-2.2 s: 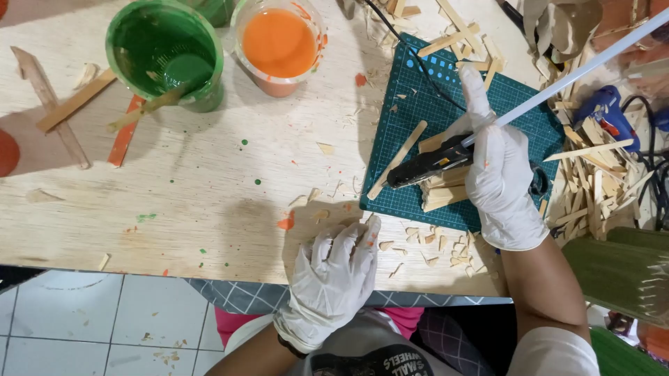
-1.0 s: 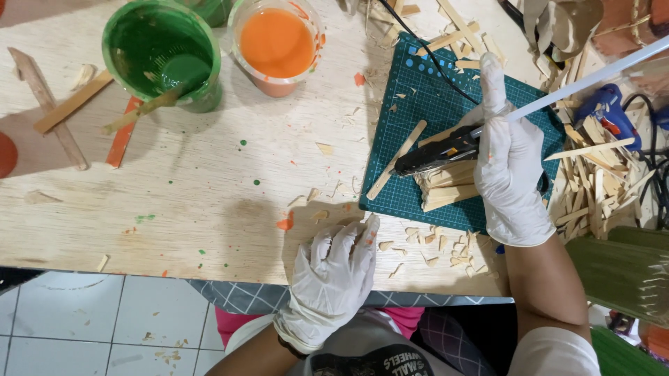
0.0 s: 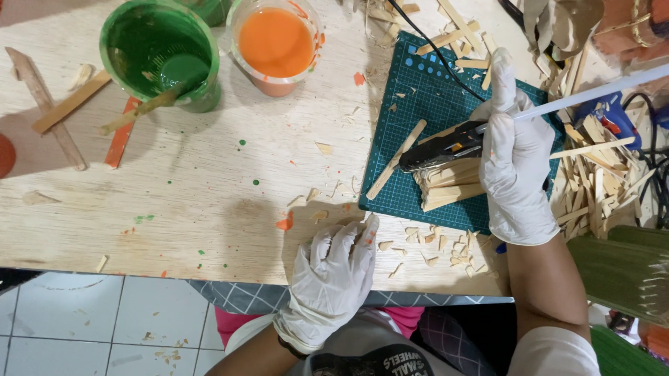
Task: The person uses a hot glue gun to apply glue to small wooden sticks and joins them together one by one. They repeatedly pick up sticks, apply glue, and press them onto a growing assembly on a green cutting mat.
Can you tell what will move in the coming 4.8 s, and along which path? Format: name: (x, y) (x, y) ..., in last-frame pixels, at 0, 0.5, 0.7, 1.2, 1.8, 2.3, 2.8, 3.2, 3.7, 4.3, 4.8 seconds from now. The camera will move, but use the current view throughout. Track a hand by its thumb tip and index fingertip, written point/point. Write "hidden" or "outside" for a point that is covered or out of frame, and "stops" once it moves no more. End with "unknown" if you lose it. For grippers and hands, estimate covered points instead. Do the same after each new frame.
black hot glue gun: (457, 142) (459, 140) (458, 140) (460, 137) (490, 126) (504, 115) (472, 136) (461, 140) (457, 138) (468, 127) (475, 117)
right hand: (497, 116)/(503, 64) (499, 115)/(490, 97) (498, 115)/(477, 133) (499, 111)/(474, 123) (537, 96)/(536, 45) (450, 142)/(525, 69) (458, 148)/(484, 88) (453, 155)/(474, 92) (452, 153)/(470, 93) (460, 138)/(481, 85) (473, 129)/(490, 78)

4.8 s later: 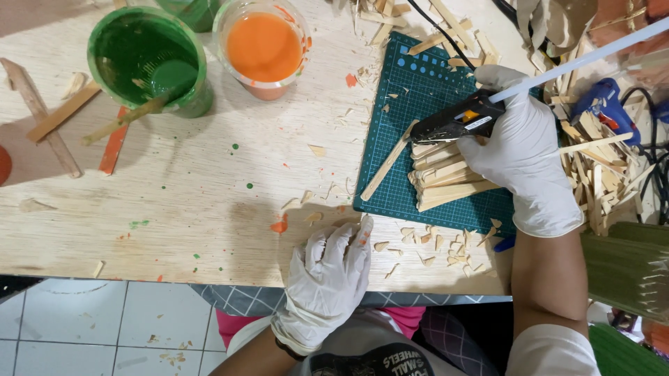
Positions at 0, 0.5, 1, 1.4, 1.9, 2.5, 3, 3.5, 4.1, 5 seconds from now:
black hot glue gun: (467, 116) (475, 109) (479, 103) (483, 103) (442, 30) (414, 38) stops
wooden popsicle stick: hidden hidden hidden hidden hidden hidden hidden hidden (448, 171) (439, 191)
right hand: (467, 127)/(482, 76) (472, 117)/(491, 68) (480, 114)/(498, 61) (481, 102)/(508, 59) (438, 70)/(450, 14) (413, 65)/outside (463, 143)/(446, 126) (475, 151)/(465, 131) (464, 168)/(453, 156) (444, 200)/(441, 189)

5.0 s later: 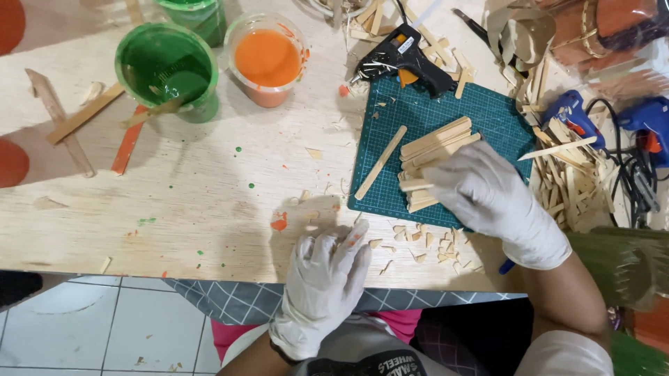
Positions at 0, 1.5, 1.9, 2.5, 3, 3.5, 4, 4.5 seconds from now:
wooden popsicle stick: (429, 183) (366, 149) (367, 148) (369, 146) (365, 138) stops
left hand: (365, 250)/(363, 221) (345, 227)/(338, 200) (348, 221)/(341, 195) (359, 196)/(348, 187) (345, 187)/(353, 191) (348, 189)/(352, 189) (344, 189)/(354, 190) (350, 186)/(353, 189)
right hand: (434, 191)/(430, 180) (399, 163)/(369, 161) (396, 168)/(370, 164) (389, 168)/(367, 164) (397, 147)/(378, 137) (413, 128)/(392, 121) (414, 133)/(390, 120) (432, 128)/(400, 116)

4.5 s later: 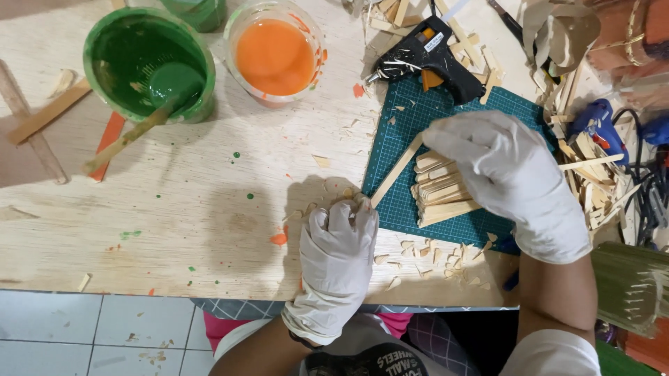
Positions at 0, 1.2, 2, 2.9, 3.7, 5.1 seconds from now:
black hot glue gun: (426, 52) (426, 52) (425, 52) (433, 157) (417, 166) (429, 151)
wooden popsicle stick: (397, 170) (409, 166) (381, 231) stops
left hand: (362, 203)/(364, 207) (385, 232)/(382, 205) (350, 256)/(324, 223) (334, 244)/(325, 214) stops
right hand: (457, 145)/(425, 133) (430, 190)/(400, 166) (416, 89)/(464, 39) (434, 180)/(462, 133) (426, 182)/(443, 145) (434, 170)/(455, 134)

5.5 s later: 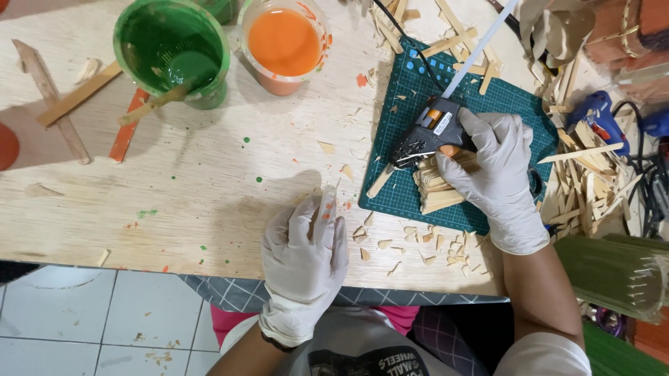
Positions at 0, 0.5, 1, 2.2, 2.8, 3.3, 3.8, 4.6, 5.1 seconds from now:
black hot glue gun: (438, 127) (425, 138) (440, 125) (469, 95) (480, 85) (484, 83) (493, 89) (421, 33) (424, 34)
left hand: (338, 219)/(330, 193) (339, 218)/(331, 193) (338, 218)/(331, 193) (339, 218)/(330, 193) (338, 217)/(330, 192) (338, 217)/(330, 193) (338, 217)/(330, 194) (400, 332)/(415, 316) unknown
right hand: (442, 149)/(461, 113) (433, 158)/(451, 122) (447, 147)/(469, 109) (473, 120)/(499, 82) (482, 111)/(512, 70) (483, 106)/(516, 68) (484, 109)/(537, 71) (437, 59)/(464, 16) (463, 157)/(454, 149)

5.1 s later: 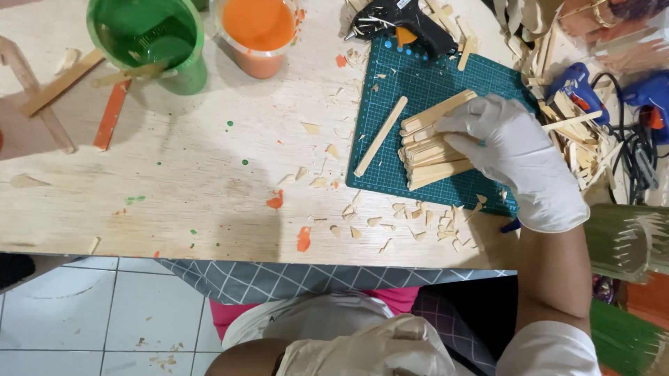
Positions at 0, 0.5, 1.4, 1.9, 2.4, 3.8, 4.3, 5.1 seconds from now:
wooden popsicle stick: (439, 127) (437, 125) (400, 142) (396, 139) (388, 135) (381, 133) stops
right hand: (447, 135)/(439, 128) (449, 122)/(452, 126) (404, 137)/(409, 146) (393, 145)/(380, 147) (376, 147)/(374, 148) (372, 147)/(380, 148) (420, 101)/(399, 81) (405, 111)/(392, 103)

